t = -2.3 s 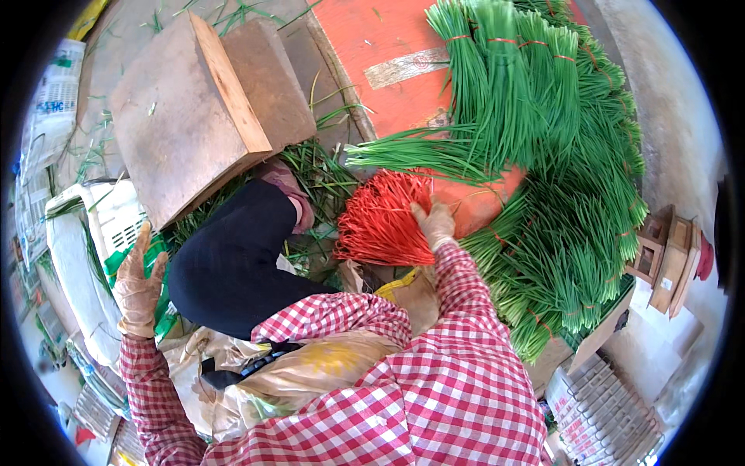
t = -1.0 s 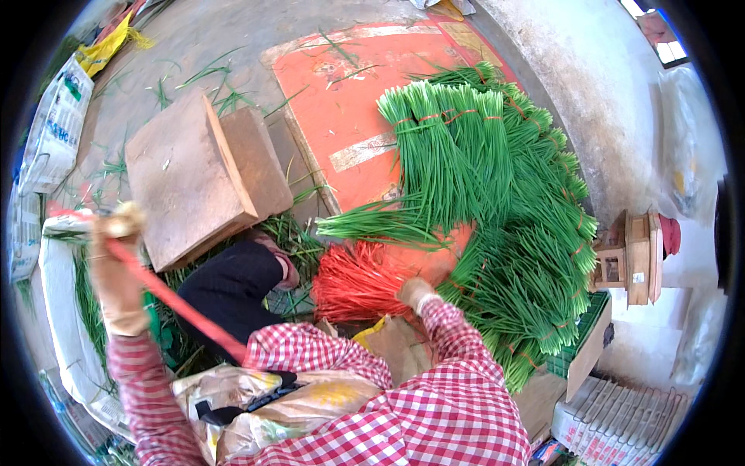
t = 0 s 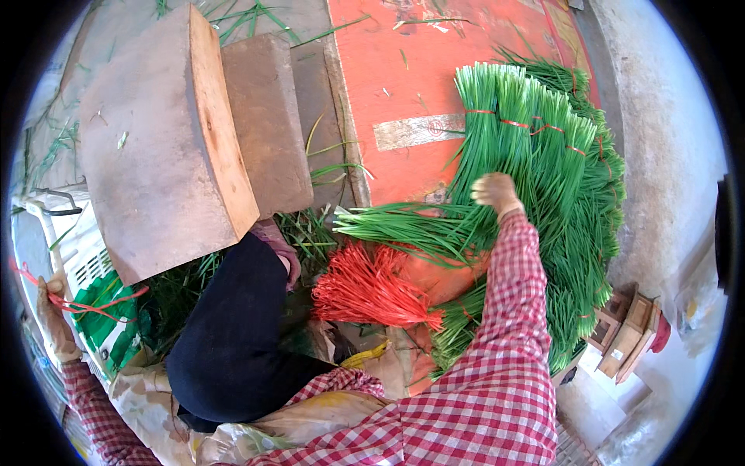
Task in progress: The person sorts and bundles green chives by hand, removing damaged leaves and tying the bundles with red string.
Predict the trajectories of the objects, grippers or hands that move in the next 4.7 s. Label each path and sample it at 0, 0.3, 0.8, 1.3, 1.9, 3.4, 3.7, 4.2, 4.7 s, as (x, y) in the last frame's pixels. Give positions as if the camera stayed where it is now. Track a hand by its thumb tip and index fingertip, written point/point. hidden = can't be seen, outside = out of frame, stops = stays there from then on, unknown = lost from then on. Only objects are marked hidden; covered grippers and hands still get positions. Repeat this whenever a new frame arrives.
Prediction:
red tying string: (72, 306) (70, 300) (119, 191) stops
red tying string: hidden hidden (121, 136) (121, 136) (121, 136) (44, 224) (34, 312) hidden hidden
slim bunch of cleaned chives: (413, 226) (413, 226) (401, 250) (461, 319) (202, 441) (175, 110) (144, 150) (152, 159) (152, 159)
left hand: (41, 284)/(52, 280) (43, 268)/(56, 265) (79, 195)/(79, 168) (85, 378)/(78, 339) (168, 458)/(144, 398) unknown
right hand: (473, 177)/(472, 173) (402, 203)/(409, 148) (402, 252)/(411, 221) (465, 350)/(423, 294) (225, 462)/(176, 401) (151, 159)/(145, 91) (131, 199)/(113, 120) (307, 303)/(274, 290) (360, 210)/(369, 198)

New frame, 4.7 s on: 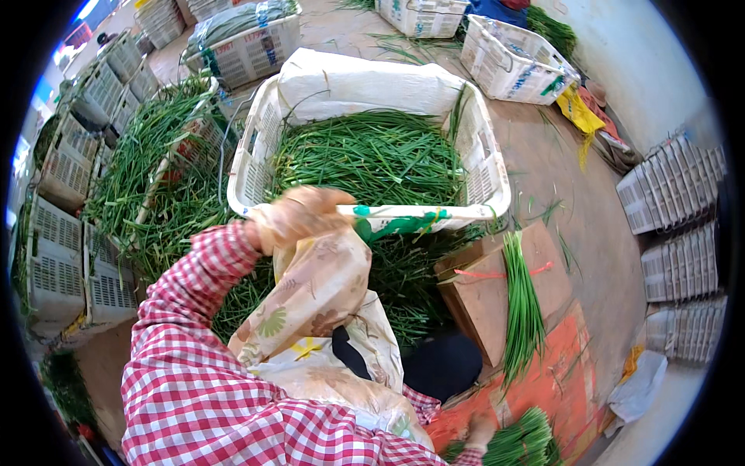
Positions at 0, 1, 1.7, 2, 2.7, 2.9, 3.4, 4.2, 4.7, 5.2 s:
thick bunch of chives: hidden hidden hidden (354, 134) (354, 140) (364, 126) (370, 117) (336, 157) (329, 145) (366, 65)
white plastic crate with green tape: (370, 151) (357, 153) (337, 145) (339, 140) (337, 139) (343, 137) (378, 153) stops
left hand: (343, 215)/(359, 205) (275, 108)/(275, 103) (266, 104)/(265, 100) (269, 104)/(267, 100) (271, 105)/(269, 100) (271, 106)/(268, 101) (372, 121)/(370, 98) (318, 175)/(312, 171) (313, 142)/(317, 140) (337, 54)/(366, 31)
right hand: (488, 400)/(488, 401) (363, 191)/(345, 149) (363, 145)/(345, 113) (359, 143)/(363, 113) (362, 148)/(366, 127) (370, 143)/(376, 132) (381, 134)/(386, 125) (350, 165)/(345, 145) (345, 133)/(336, 142) (344, 105)/(330, 98)

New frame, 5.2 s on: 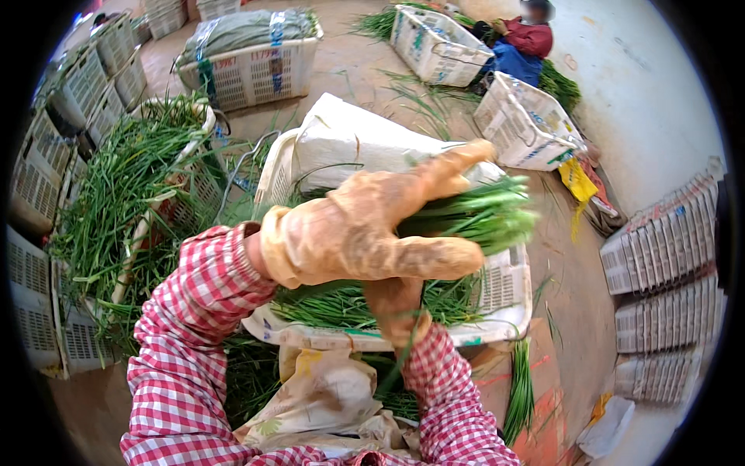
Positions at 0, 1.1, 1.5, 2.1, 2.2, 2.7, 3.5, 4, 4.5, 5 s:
thick bunch of chives: (454, 219) (313, 431) (297, 431) (300, 435) (289, 431) (291, 428) (285, 433) (294, 446) (298, 433) (310, 442)
left hand: (472, 271)/(463, 161) outside/(293, 443) outside/(281, 444) (265, 462)/(278, 445) (254, 457)/(269, 439) (253, 452)/(274, 439) (226, 436)/(267, 423) (225, 451)/(277, 436) (219, 443)/(275, 433) (217, 455)/(268, 447)
right hand: (401, 251)/(372, 218) (394, 355)/(376, 361) (356, 421)/(363, 388) (400, 355)/(402, 353) (414, 370)/(427, 350) (426, 397)/(427, 393) (476, 453)/(481, 445) (327, 456)/(322, 453) (359, 424)/(369, 404) (380, 417)/(384, 394)

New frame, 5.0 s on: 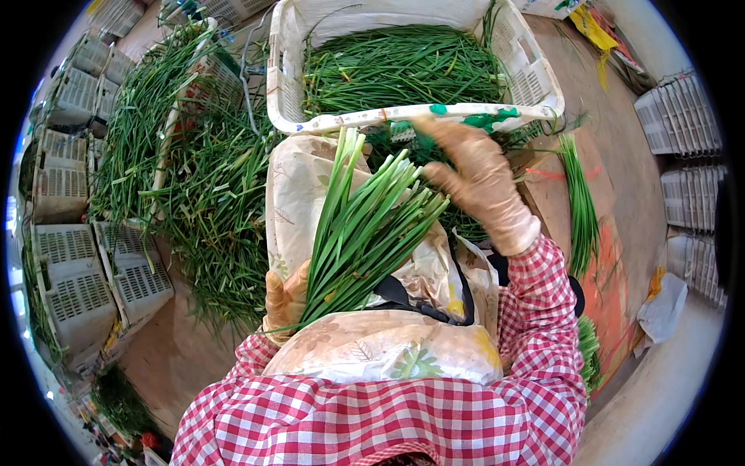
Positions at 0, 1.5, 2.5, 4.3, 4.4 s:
thick bunch of chives: (361, 235) (409, 223) (364, 233) (350, 231) (351, 230)
left hand: (255, 275)/(316, 257) (372, 268)/(388, 223) (331, 270)/(343, 249) (269, 263)/(322, 245) (269, 263)/(322, 245)
right hand: (429, 163)/(425, 124) (453, 137)/(390, 125) (431, 156)/(424, 145) (410, 212)/(401, 213) (410, 209)/(401, 210)

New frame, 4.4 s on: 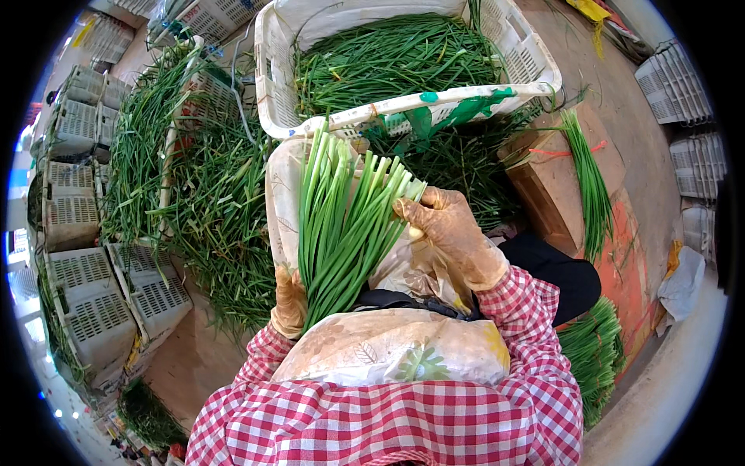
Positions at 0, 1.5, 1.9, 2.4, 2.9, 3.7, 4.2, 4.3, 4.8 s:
thick bunch of chives: (347, 231) (344, 240) (373, 248) (379, 249) (361, 238) (361, 243) (335, 233) (342, 232) (358, 243)
left hand: (271, 270)/(324, 247) (300, 269)/(329, 251) (322, 283)/(342, 260) (317, 271)/(348, 253) (310, 264)/(333, 249) (311, 254)/(341, 248) (287, 261)/(313, 240) (303, 261)/(325, 241) (317, 263)/(336, 254)
right hand: (403, 204)/(395, 205) (432, 157)/(427, 160) (459, 96)/(442, 99) (399, 103)/(405, 111) (473, 84)/(469, 72) (462, 104)/(455, 95) (585, 71)/(589, 70) (521, 128)/(522, 125) (349, 149)/(354, 135)

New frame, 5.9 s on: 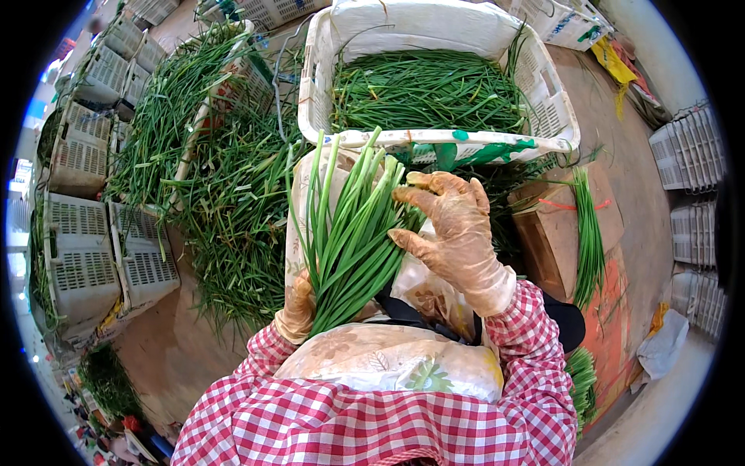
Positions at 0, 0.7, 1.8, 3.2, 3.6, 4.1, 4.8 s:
thick bunch of chives: (352, 239) (373, 243) (558, 213) (475, 244) (460, 239) (469, 240) (458, 243)
left hand: (299, 277)/(347, 250) (307, 269)/(348, 258) (354, 145)/(384, 139) (385, 138)/(385, 144) (416, 203)/(410, 202) (200, 136)/(201, 119) (391, 175)/(398, 171)
right hand: (400, 235)/(406, 207) (449, 166)/(455, 173) (569, 166)/(530, 157) (465, 267)/(457, 257) (444, 264)/(446, 231) (473, 271)/(449, 258) (462, 277)/(439, 261)

